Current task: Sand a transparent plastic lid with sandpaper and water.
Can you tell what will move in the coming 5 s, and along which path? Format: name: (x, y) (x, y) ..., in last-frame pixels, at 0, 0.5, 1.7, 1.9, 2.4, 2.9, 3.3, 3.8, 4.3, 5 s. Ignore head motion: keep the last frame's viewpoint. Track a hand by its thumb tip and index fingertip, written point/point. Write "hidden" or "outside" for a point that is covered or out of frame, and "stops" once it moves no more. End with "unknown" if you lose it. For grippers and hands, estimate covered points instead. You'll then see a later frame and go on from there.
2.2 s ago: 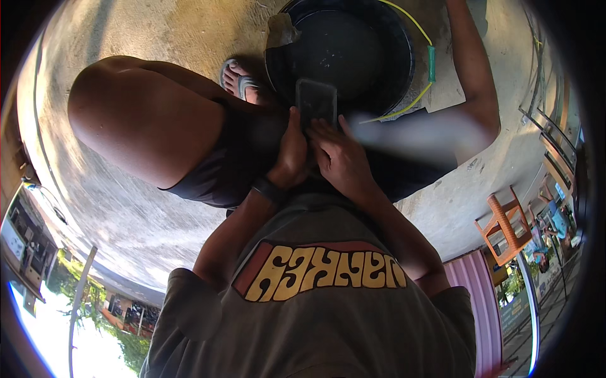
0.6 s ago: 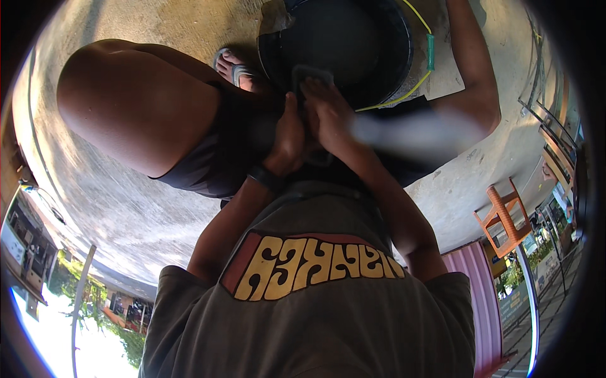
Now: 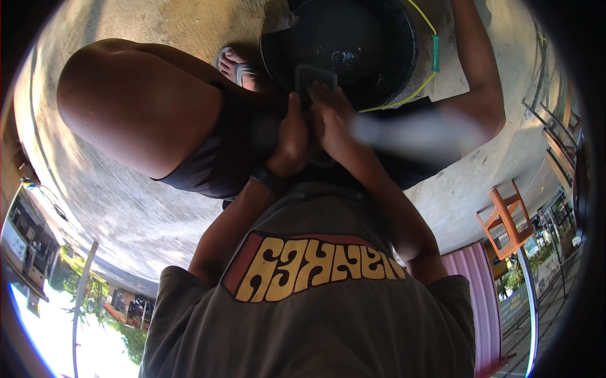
right hand: (313, 112)/(311, 89) (310, 118)/(308, 103) (314, 129)/(309, 112) (317, 113)/(312, 94) (317, 117)/(312, 99) (314, 127)/(308, 108) (312, 121)/(305, 106) (312, 128)/(304, 113) (314, 111)/(308, 94) (316, 110)/(310, 96)

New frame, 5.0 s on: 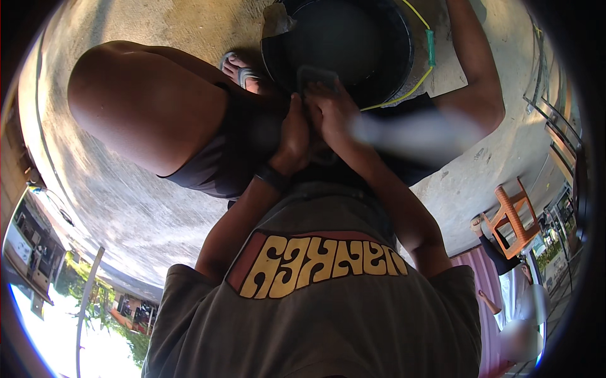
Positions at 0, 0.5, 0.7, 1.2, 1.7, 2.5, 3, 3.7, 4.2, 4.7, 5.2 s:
transparent plastic lid: (316, 106) (293, 95) (296, 76) (289, 32) (304, 84) (302, 103) (307, 106) (304, 104) (307, 105) stops
left hand: (292, 98)/(319, 100) (276, 92)/(297, 92) (291, 62)/(310, 76) (301, 54)/(301, 49) (287, 59)/(318, 78) (283, 100)/(308, 100) (285, 97)/(313, 102) (284, 98)/(308, 102) (285, 98)/(312, 105) (291, 96)/(315, 103) (284, 98)/(311, 104)
right hand: (313, 111)/(306, 99) (295, 118)/(297, 117) (371, 74)/(362, 71) (357, 22)/(345, 23) (335, 47)/(335, 45) (303, 125)/(295, 104) (304, 107)/(295, 88) (308, 121)/(299, 104) (312, 124)/(305, 105) (314, 107)/(309, 93) (312, 133)/(302, 119)

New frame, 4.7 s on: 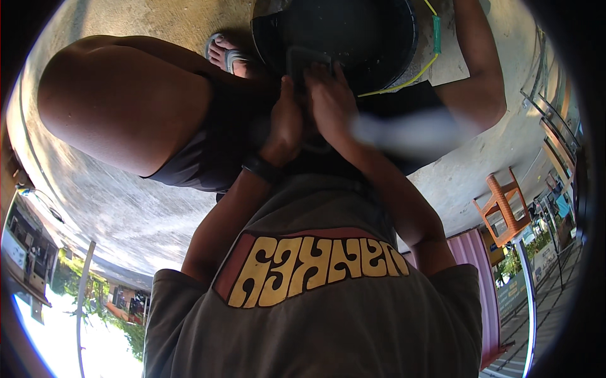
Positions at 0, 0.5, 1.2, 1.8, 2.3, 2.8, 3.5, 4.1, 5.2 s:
transparent plastic lid: (309, 91) (305, 92) (303, 89) (295, 30) (310, 15) (347, 37) (305, 60) (288, 36) outside
small dark piece of sandpaper: hidden hidden hidden (361, 0) outside outside outside (312, 4) outside
left hand: (287, 78)/(312, 86) (279, 80)/(308, 87) (275, 77)/(305, 89) (305, 29)/(305, 29) (315, 16)/(313, 7) (331, 59)/(321, 10) (282, 22)/(321, 48) (267, 3)/outside outside
right hand: (311, 91)/(306, 76) (308, 118)/(298, 102) (304, 114)/(296, 101) (370, 4)/outside outside outside outside (291, 40)/(293, 11) outside

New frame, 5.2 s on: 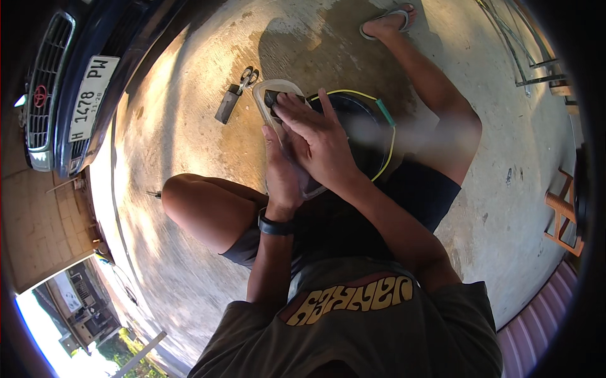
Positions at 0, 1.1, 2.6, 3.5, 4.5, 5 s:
transparent plastic lid: (287, 132) (227, 136) (232, 135) (267, 128) (255, 138) (293, 116)
small dark piece of sandpaper: (276, 103) (230, 133) (254, 167) (264, 122) (269, 162) (320, 145)
left hand: (251, 129)/(278, 106) (189, 168)/(213, 118) (201, 173)/(241, 118) (223, 168)/(257, 119) (231, 171)/(263, 133) (282, 126)/(284, 115)
right hand: (292, 139)/(277, 113) (235, 234)/(235, 146) (270, 190)/(251, 160) (279, 175)/(267, 141) (275, 186)/(260, 155) (323, 152)/(318, 134)

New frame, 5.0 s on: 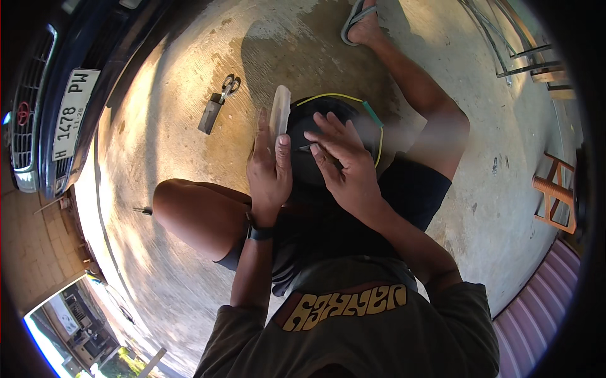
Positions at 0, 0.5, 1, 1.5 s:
transparent plastic lid: (279, 123) (272, 171) (223, 149) (268, 147)
small dark piece of sandpaper: (309, 151) (323, 167) (273, 143) (307, 145)
left hand: (269, 134)/(269, 122) (255, 194)/(299, 157) (221, 158)/(243, 149) (272, 142)/(283, 156)
right hand: (312, 158)/(306, 140) (311, 161)/(306, 151) (366, 76)/(361, 75) (385, 94)/(373, 97)

